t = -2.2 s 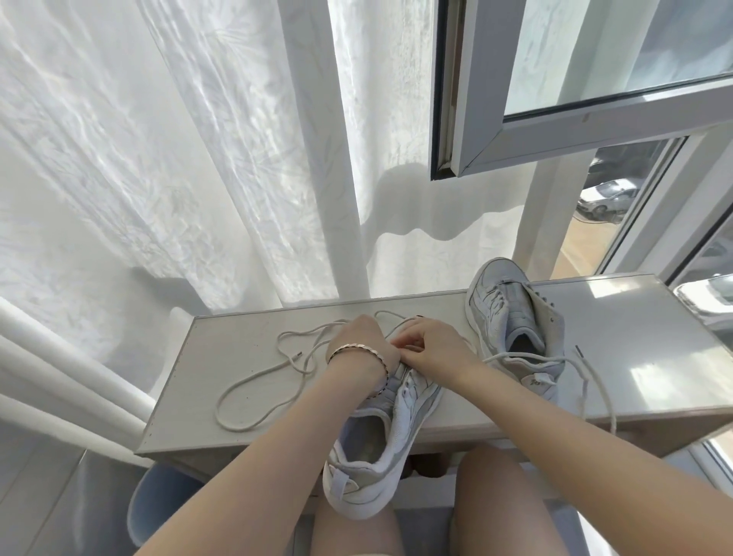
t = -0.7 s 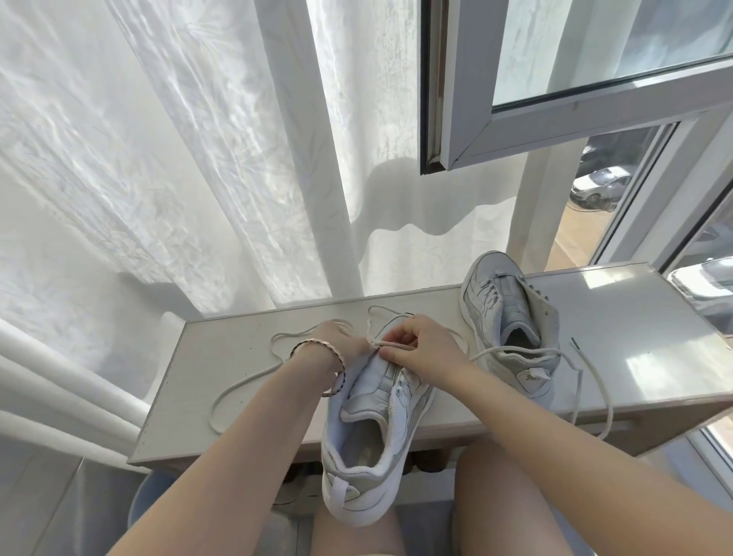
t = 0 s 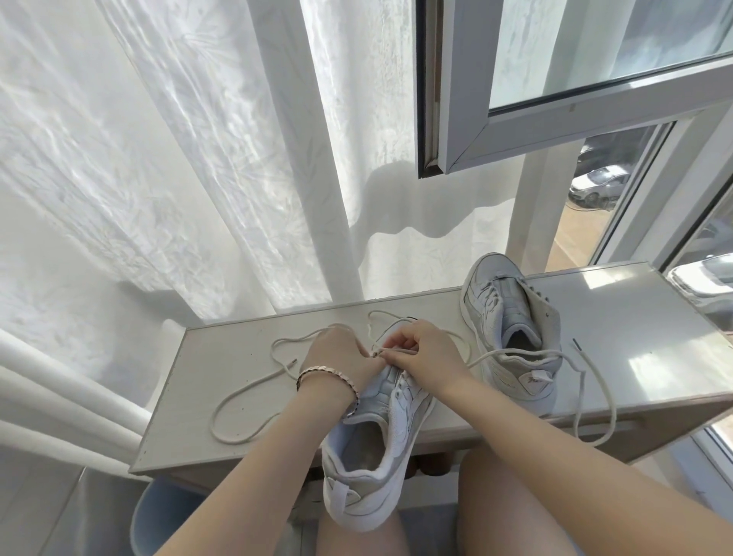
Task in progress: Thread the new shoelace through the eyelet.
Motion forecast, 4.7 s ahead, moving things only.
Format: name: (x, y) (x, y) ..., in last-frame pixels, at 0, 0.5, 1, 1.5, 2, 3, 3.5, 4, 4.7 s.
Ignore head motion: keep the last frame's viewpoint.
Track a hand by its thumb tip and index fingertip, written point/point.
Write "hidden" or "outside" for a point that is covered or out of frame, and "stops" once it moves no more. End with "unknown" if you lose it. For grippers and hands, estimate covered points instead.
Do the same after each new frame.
white sneaker: (376, 430) (373, 429) (372, 429) (371, 427) (371, 430) (363, 422) stops
new white shoelace: (380, 349) (381, 348) (379, 349) (352, 365) (393, 344) (354, 361) (389, 338) (380, 342) (375, 337)
left hand: (382, 352)/(368, 365) (367, 357)/(357, 367) (358, 336)/(355, 346) (271, 350)/(278, 362) (380, 349)/(366, 357) (315, 346)/(309, 350) (385, 339)/(382, 350) (365, 339)/(367, 328) (371, 338)/(357, 351)
right hand: (375, 352)/(379, 349) (376, 351)/(380, 349) (374, 354)/(379, 350) (377, 356)/(382, 349) (397, 349)/(407, 356) (392, 349)/(393, 352) stops

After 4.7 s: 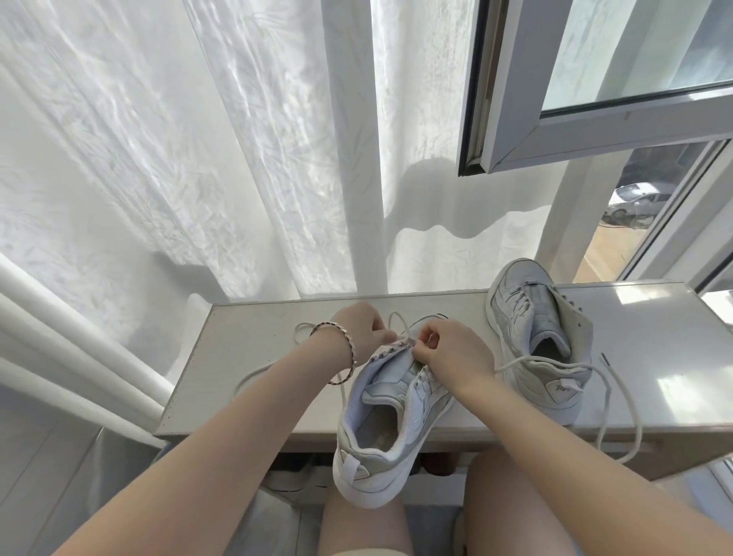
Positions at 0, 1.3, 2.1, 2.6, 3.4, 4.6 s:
white sneaker: (387, 413) (387, 415) (407, 399) (411, 402) (411, 402) (400, 412)
new white shoelace: (401, 330) (408, 339) (409, 332) (450, 270) (444, 255) (443, 335)
left hand: (397, 331)/(382, 342) (401, 344)/(379, 346) (387, 341)/(389, 329) (420, 266)/(426, 280) (459, 292)/(475, 304) (434, 373)/(434, 332)
right hand: (413, 342)/(417, 344) (415, 343)/(418, 346) (422, 338)/(437, 341) (470, 270)/(478, 299) (465, 229)/(457, 246) (440, 343)/(434, 345)

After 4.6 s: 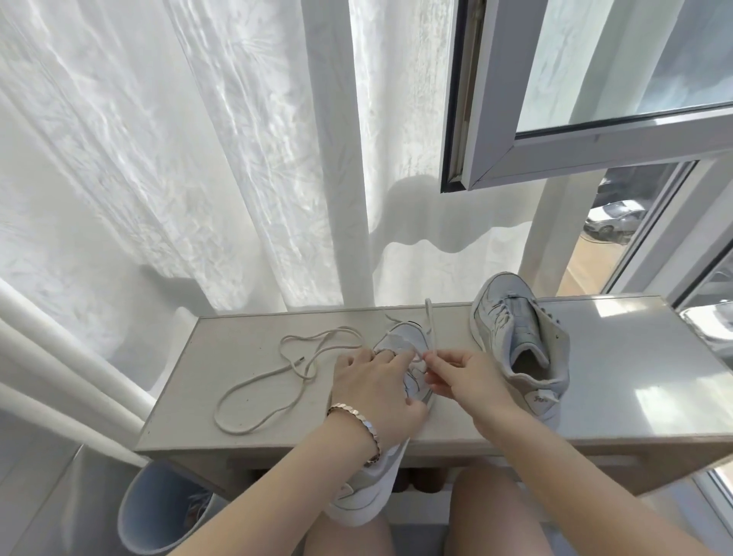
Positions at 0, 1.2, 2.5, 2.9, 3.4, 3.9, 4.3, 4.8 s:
white sneaker: (380, 424) (380, 421) (376, 424) (378, 428) (373, 425) (373, 423) (374, 425) (370, 410)
new white shoelace: (426, 347) (418, 354) (412, 364) (413, 366) (413, 365) (414, 359) (413, 369) (398, 357)
left hand: (416, 385)/(417, 344) (411, 374)/(419, 344) (410, 377)/(413, 346) (411, 381)/(409, 358) (403, 365)/(406, 354) (392, 357)/(401, 350) (390, 336)/(383, 330) (380, 319)/(366, 309)
right hand: (423, 355)/(417, 357) (413, 358)/(415, 350) (411, 370)/(398, 366) (409, 375)/(401, 371) (409, 370)/(409, 374) (433, 356)/(428, 360) (418, 378)/(425, 389) (408, 350)/(416, 362)

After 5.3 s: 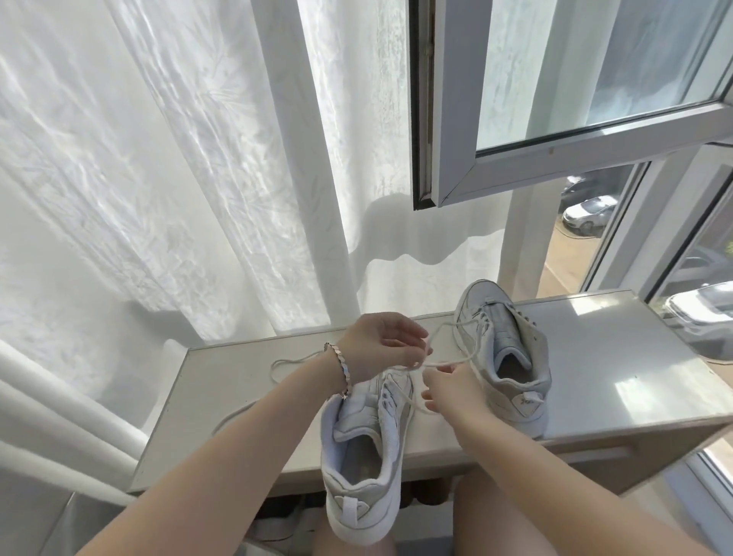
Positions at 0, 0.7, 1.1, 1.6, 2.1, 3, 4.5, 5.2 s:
new white shoelace: (434, 358) (405, 373) (414, 379) (403, 377) (403, 357) (392, 368) (387, 363) (397, 382)
left hand: (419, 358)/(424, 342) (371, 366)/(392, 371) (358, 361)/(386, 362) (351, 367)/(380, 363) (368, 360)/(388, 359) (380, 355)/(377, 360) (374, 357)/(373, 360) (372, 356)/(373, 361)
right hand: (422, 375)/(425, 371) (412, 371)/(409, 378) (451, 356)/(445, 385) (400, 333)/(381, 327) (409, 325)/(416, 336) (385, 383)/(402, 400) (380, 375)/(397, 400) (402, 388)/(421, 394)

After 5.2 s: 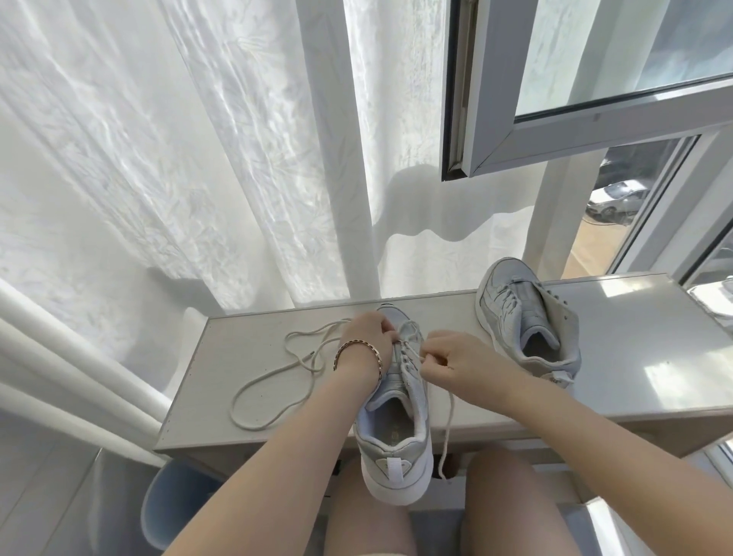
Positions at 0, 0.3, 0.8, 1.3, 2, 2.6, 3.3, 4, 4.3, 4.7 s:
white sneaker: (394, 405) (394, 406) (394, 407) (391, 410) (393, 412) (393, 412) (394, 412) (388, 425) stops
new white shoelace: (421, 355) (451, 356) (405, 352) (422, 356) (423, 319) (368, 292) (404, 315) (429, 328) (432, 330) (412, 328)
left hand: (393, 330)/(394, 335) (394, 328)/(393, 334) (396, 336)/(391, 337) (395, 328)/(393, 331) (408, 323)/(417, 349) (363, 266)/(369, 278) (391, 367)/(383, 352) (391, 365)/(397, 356) (384, 361)/(384, 357) (387, 360)/(378, 366)
right hand: (425, 361)/(446, 368) (464, 350)/(488, 371) (398, 345)/(424, 369) (418, 353)/(438, 365) (440, 246)/(423, 257) (358, 344)/(361, 352) (402, 308)/(399, 317) (418, 344)/(411, 334) (418, 344)/(416, 332) (387, 349)/(389, 343)

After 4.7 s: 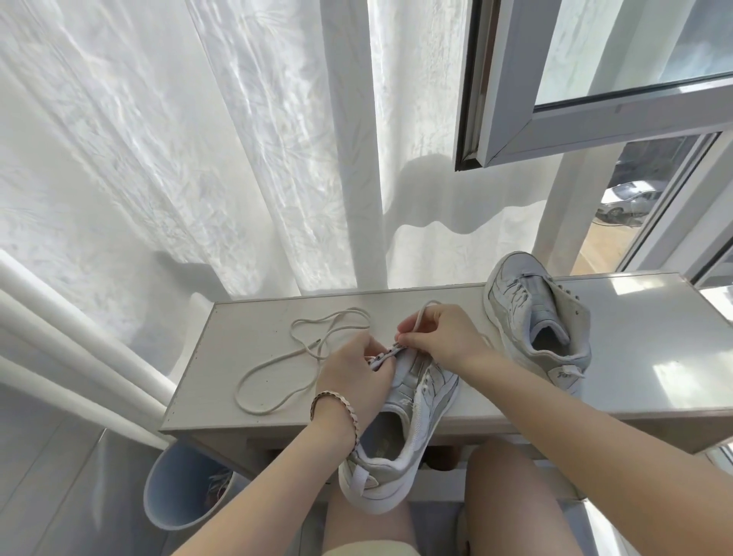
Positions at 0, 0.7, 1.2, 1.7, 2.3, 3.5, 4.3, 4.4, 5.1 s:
new white shoelace: (420, 319) (417, 320) (407, 325) (409, 326) (407, 323) (406, 325) (420, 316) (422, 315) (403, 326)
left hand: (394, 350)/(386, 355) (393, 351)/(386, 357) (396, 350)/(389, 356) (398, 349)/(389, 357) (400, 350)/(393, 356) (400, 352)/(396, 353) (389, 342)/(380, 344) (396, 336)/(382, 332) (372, 337)/(364, 346)
right hand: (394, 339)/(397, 333) (387, 342)/(395, 332) (403, 342)/(393, 346) (402, 341)/(392, 346) (401, 341)/(388, 342) (394, 345)/(392, 342) (409, 347)/(400, 338) (412, 354)/(418, 327) (415, 350)/(425, 330)

